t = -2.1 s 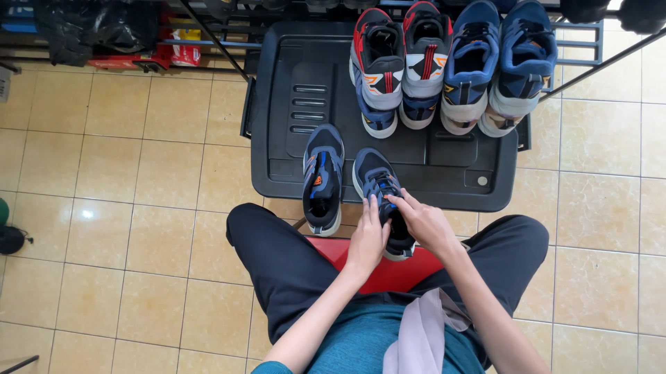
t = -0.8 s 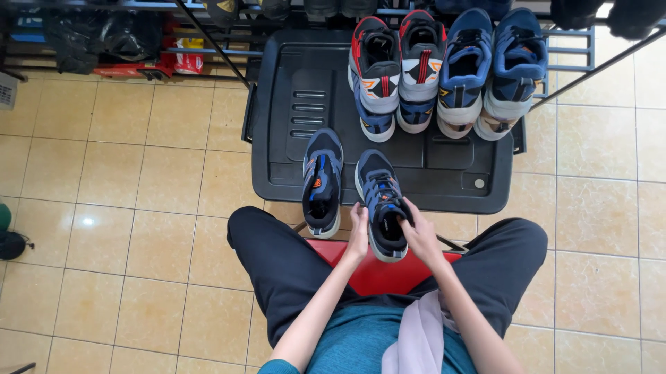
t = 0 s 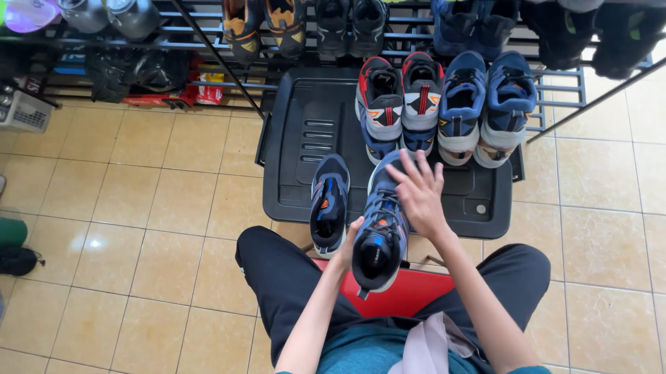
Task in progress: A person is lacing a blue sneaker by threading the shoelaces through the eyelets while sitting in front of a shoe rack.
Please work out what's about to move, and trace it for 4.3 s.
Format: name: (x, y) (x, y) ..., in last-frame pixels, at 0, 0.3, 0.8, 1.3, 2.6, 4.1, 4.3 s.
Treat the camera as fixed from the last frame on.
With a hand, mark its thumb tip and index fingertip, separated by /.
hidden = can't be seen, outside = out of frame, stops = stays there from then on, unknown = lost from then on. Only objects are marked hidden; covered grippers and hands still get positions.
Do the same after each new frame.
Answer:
blue sneaker with laces: (382, 224) (378, 219) (394, 223) (413, 230) (399, 227) (383, 225) (383, 225)
left hand: (360, 210)/(388, 214) (361, 200)/(386, 205) (381, 219)/(384, 215) (412, 195)/(411, 168) (375, 209)/(373, 204) (365, 209)/(353, 207) (366, 209)/(353, 206)
right hand: (397, 187)/(386, 165) (397, 199)/(387, 175) (397, 248)/(415, 212) (422, 260)/(435, 218) (413, 256)/(424, 220) (403, 243)/(405, 213) (396, 244)/(406, 212)

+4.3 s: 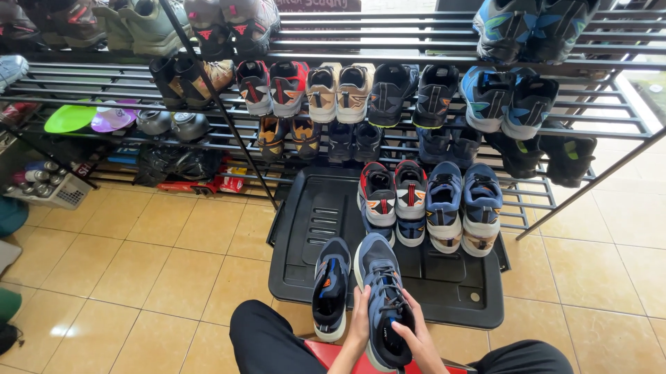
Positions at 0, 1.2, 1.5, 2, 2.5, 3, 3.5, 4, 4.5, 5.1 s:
blue sneaker with laces: (382, 301) (365, 295) (341, 229) (340, 207) stops
blue sneaker without laces: (331, 289) (331, 289) (331, 289) (332, 278) (330, 286) (328, 286) (324, 287) (316, 274) (358, 296) (380, 307)
left hand: (366, 286)/(355, 286) (324, 262)/(311, 247) (345, 297)/(330, 275) (353, 301)/(334, 278) (329, 287)/(317, 273) (316, 294)/(316, 271) (310, 292)/(308, 273) (305, 280)/(300, 264) (347, 299)/(340, 282) (373, 319)/(367, 295)
right hand: (394, 319)/(402, 290) (394, 315)/(389, 285) (360, 240)/(363, 218) (353, 207)/(358, 192) (333, 256)/(339, 235) (350, 232)/(331, 212) (345, 237)/(330, 223) (331, 257)/(333, 249) (361, 294)/(373, 281) (398, 314)/(400, 298)

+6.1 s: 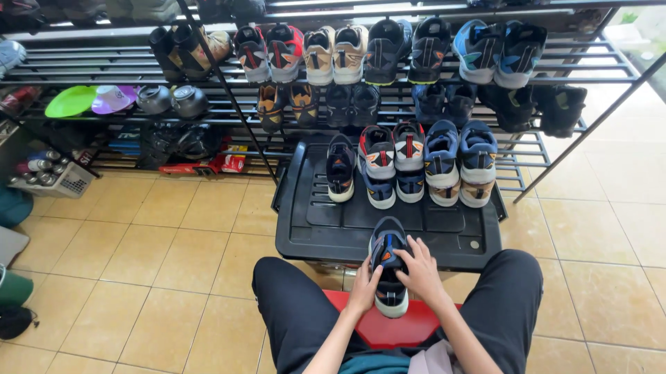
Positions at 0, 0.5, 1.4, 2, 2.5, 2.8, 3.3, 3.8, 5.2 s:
blue sneaker without laces: (389, 266) (394, 265) (393, 265) (393, 264) (398, 261) (399, 219) (381, 191) (386, 202) (377, 241)
left hand: (380, 265)/(370, 254) (388, 280)/(372, 251) (380, 263)/(378, 248) (382, 263)/(372, 250) (381, 271)/(375, 254) (390, 251)/(369, 216) (375, 228)/(353, 190) (374, 243)/(352, 197) (351, 241)/(355, 220)
right hand: (397, 271)/(393, 251) (410, 227)/(409, 232) (391, 264)/(389, 247) (386, 274)/(388, 275) (424, 242)/(432, 236) (420, 207)/(418, 195) (401, 213)/(406, 199) (418, 234)/(399, 212) (448, 210)/(425, 182)

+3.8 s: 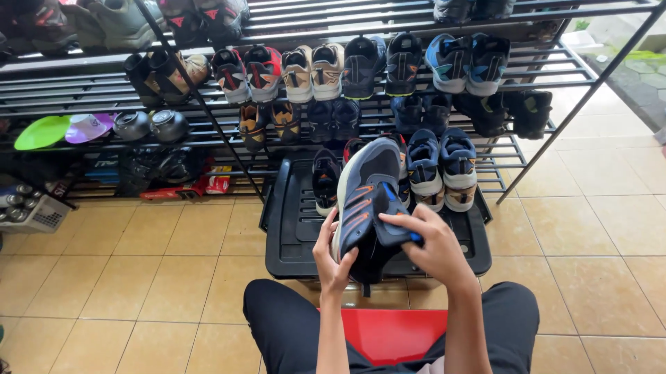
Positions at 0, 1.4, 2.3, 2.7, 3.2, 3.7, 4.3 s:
blue sneaker without laces: (370, 211) (365, 250) (359, 217) (360, 220) (361, 221) (362, 238) (366, 233)
left hand: (362, 253)/(338, 208) (339, 253)/(342, 231) (333, 229)/(355, 223) (344, 232)/(329, 204) (364, 211)/(369, 183) (322, 200)/(306, 183) (320, 235)/(331, 205)
right hand: (405, 240)/(384, 219) (432, 214)/(407, 188) (383, 218)/(369, 213) (383, 206)/(371, 212) (368, 226)/(379, 201) (372, 243)/(374, 209) (384, 229)/(371, 208)

